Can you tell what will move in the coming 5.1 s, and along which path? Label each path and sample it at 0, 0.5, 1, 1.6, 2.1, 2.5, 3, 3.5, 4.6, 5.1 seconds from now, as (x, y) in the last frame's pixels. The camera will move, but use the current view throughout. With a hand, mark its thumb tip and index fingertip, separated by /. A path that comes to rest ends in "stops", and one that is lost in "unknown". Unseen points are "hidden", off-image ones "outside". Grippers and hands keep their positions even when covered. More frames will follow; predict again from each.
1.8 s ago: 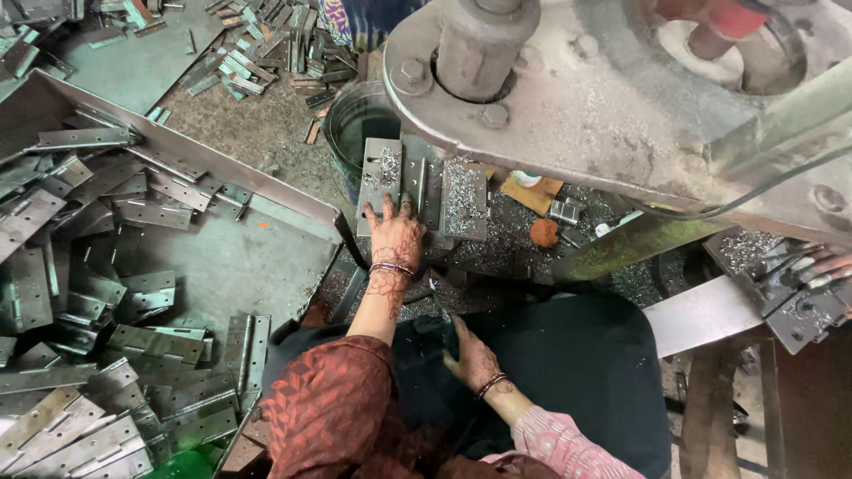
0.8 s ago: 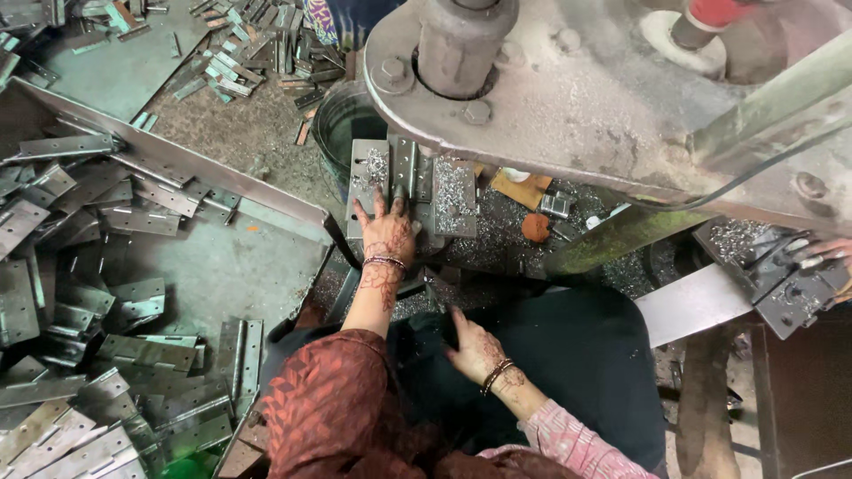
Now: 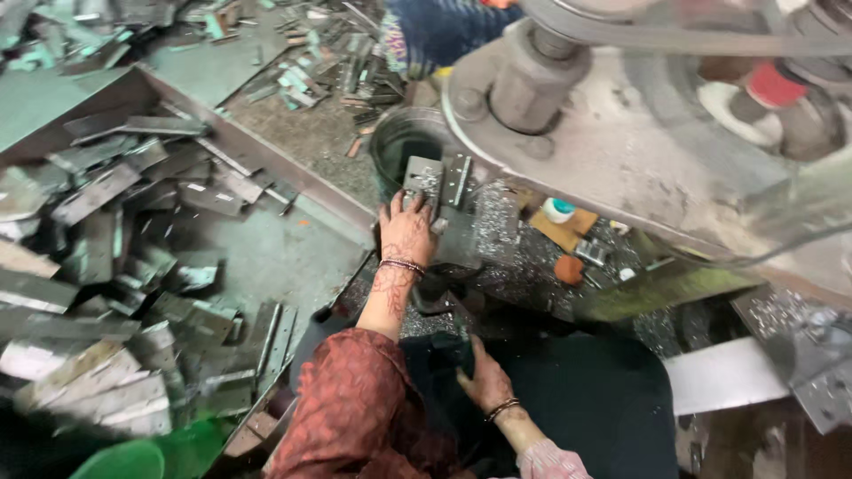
bent metal lever with dark grip: (461, 326) (452, 311) (451, 314) (458, 321) (457, 320) (444, 324) stops
steel hinge: (272, 339) (271, 326) (285, 282) (444, 242) (442, 216) (432, 201) (437, 206) (438, 215) (439, 198) (440, 197)
left hand: (441, 219)/(432, 198) (281, 330)/(266, 314) (278, 284)/(280, 255) (443, 258)/(434, 234) (439, 272)/(434, 249) (438, 265)/(434, 251) (436, 263)/(433, 251) (437, 260)/(436, 255) (437, 233)/(438, 229) (442, 248)/(440, 239)

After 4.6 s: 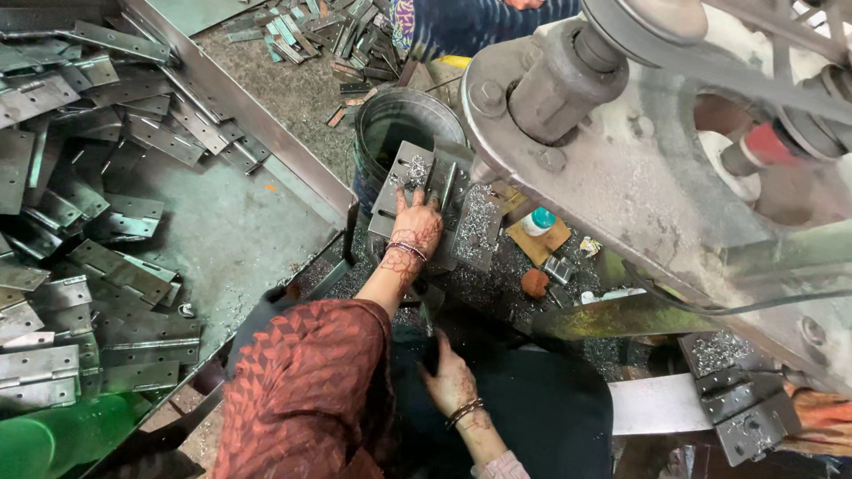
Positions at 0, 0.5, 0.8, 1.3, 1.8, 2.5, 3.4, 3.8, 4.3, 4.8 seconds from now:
steel hinge: (447, 186) (449, 185) (453, 175) (455, 171) (441, 214) (440, 247) (445, 222) (444, 217) stops
left hand: (432, 221)/(432, 217) (433, 238)/(432, 227) (441, 218)/(434, 202) (440, 215)/(437, 190) (426, 262)/(420, 250) (420, 250)/(425, 228) (427, 258)/(428, 242) (427, 252)/(428, 236) (428, 247)/(430, 237) (435, 248)/(433, 236)
right hand: (421, 369)/(441, 327) (411, 362)/(434, 326) (427, 362)/(446, 323) (408, 364)/(432, 328) (422, 353)/(442, 314) (451, 309)/(467, 283) (436, 333)/(450, 284) (417, 369)/(438, 322) (427, 366)/(446, 320) (420, 367)/(441, 324)

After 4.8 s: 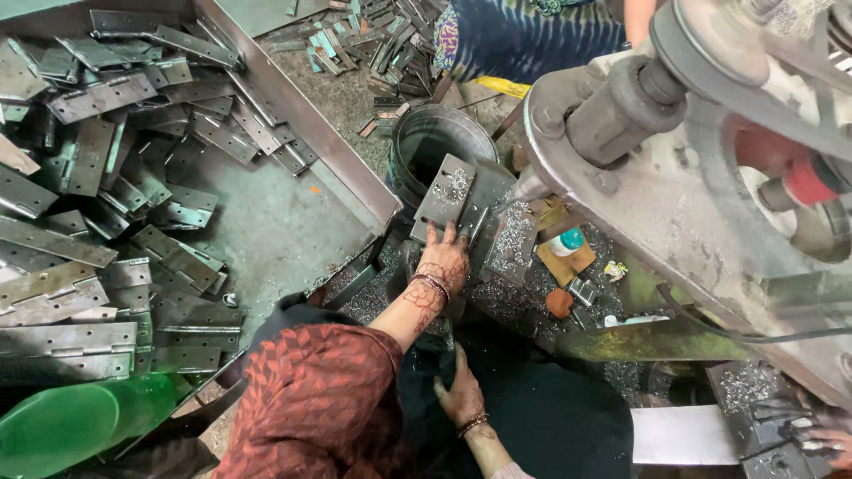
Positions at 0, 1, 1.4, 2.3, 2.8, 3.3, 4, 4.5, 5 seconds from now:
bent metal lever with dark grip: (447, 335) (447, 332) (436, 341) (443, 329) (439, 328) (450, 326) (453, 305) (452, 308) (458, 313)
steel hinge: (474, 229) (476, 211) (478, 208) (484, 190) stops
left hand: (460, 262)/(458, 250) (458, 245)/(456, 239) (457, 245)/(457, 239) (468, 241)/(462, 218) (468, 235)/(462, 217) (459, 228)/(458, 204) (238, 357)/(245, 316) (252, 306)/(260, 288) (291, 267)/(292, 252)
right hand: (435, 378)/(459, 338) (444, 382)/(464, 342) (422, 378)/(446, 346) (431, 379)/(454, 343) (426, 370)/(450, 337) (439, 371)/(464, 336) (451, 355)/(468, 320) stops

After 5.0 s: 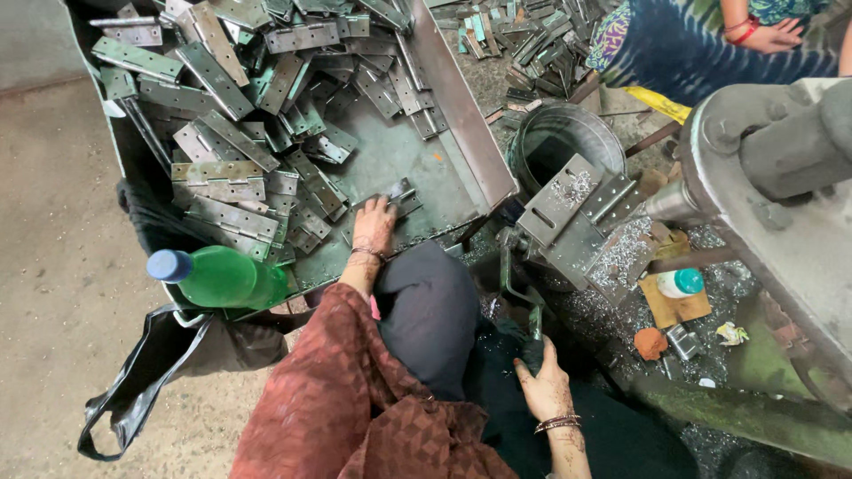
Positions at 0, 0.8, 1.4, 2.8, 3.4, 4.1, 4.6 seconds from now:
bent metal lever with dark grip: (535, 317) (533, 318) (544, 326) (533, 322) (532, 322) (526, 321) (505, 329)
steel hinge: (397, 197) (382, 187) (553, 223) (558, 214) (563, 211) (562, 215) (559, 218)
left hand: (389, 222)/(394, 209) (382, 200)/(376, 177) (514, 268)/(546, 256) (544, 232)/(543, 219) (547, 224)/(551, 207) (538, 235)/(543, 221) (545, 234)/(548, 220)
right hand: (517, 359)/(545, 331) (499, 357)/(532, 329) (489, 355)/(524, 327) (491, 357)/(524, 327) (490, 364)/(523, 330) (482, 357)/(518, 329) (468, 358)/(502, 335)

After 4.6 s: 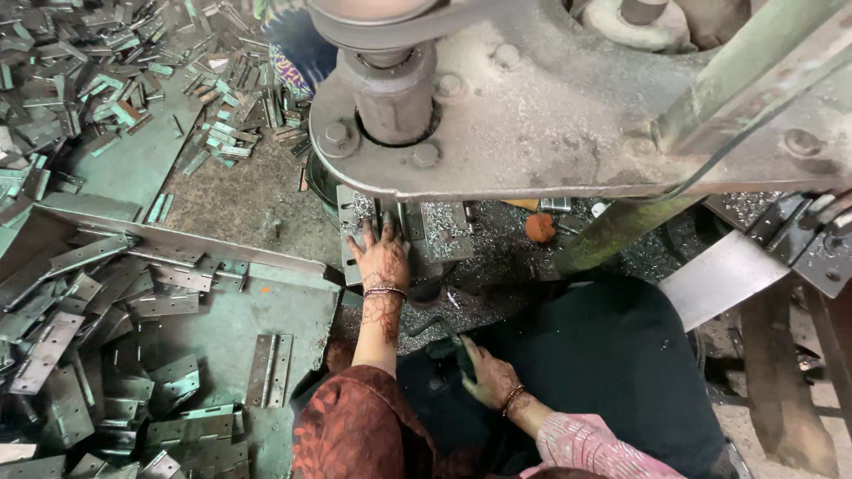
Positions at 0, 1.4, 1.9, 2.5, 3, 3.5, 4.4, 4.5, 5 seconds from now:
bent metal lever with dark grip: (453, 335) (459, 319) (459, 316) (453, 319) (453, 319) (443, 309) (458, 314) (456, 317) (453, 320)
steel hinge: (401, 220) (397, 208) (402, 245) (409, 272) (417, 256) (403, 234) (401, 221) (401, 217) (396, 217)
left hand: (405, 241)/(398, 228) (409, 242)/(393, 218) (401, 295)/(398, 278) (380, 269)/(373, 259) (382, 265)/(368, 236) (396, 270)/(402, 254) (412, 255)/(401, 236) (413, 249)/(399, 229) (403, 245)/(395, 232)
right hand: (462, 375)/(465, 332) (468, 369)/(466, 319) (462, 364)/(463, 315) (449, 309)/(457, 262) (452, 282)/(443, 257) (445, 341)/(442, 295) (468, 366)/(466, 315) stops

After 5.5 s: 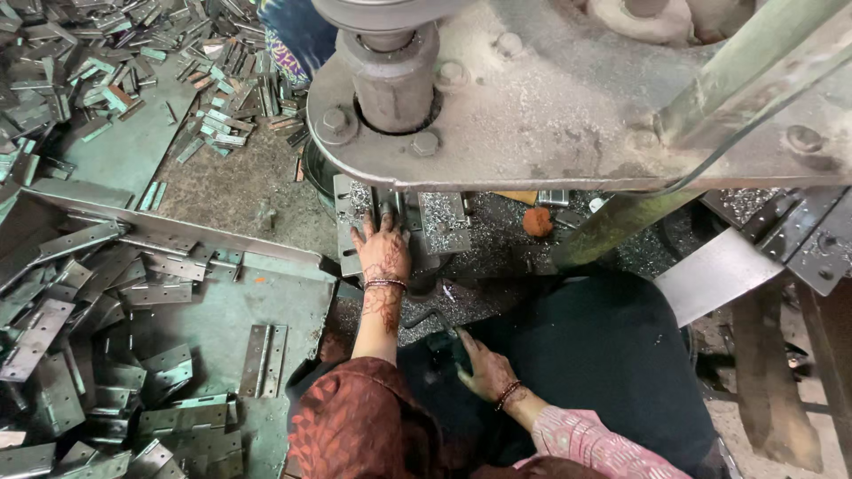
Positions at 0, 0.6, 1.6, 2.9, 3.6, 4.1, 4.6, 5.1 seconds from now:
steel hinge: (401, 213) (404, 204) (406, 194) (403, 193) hidden hidden hidden hidden
steel hinge: (264, 361) (264, 361) (264, 361) (287, 346) (408, 255) (407, 228) stops
left hand: (407, 234)/(402, 220) (413, 235)/(400, 215) (410, 229)/(402, 206) (284, 349)/(266, 328) (395, 266)/(388, 239) (399, 279)/(406, 246) (405, 272)/(401, 250) (411, 273)/(406, 251)

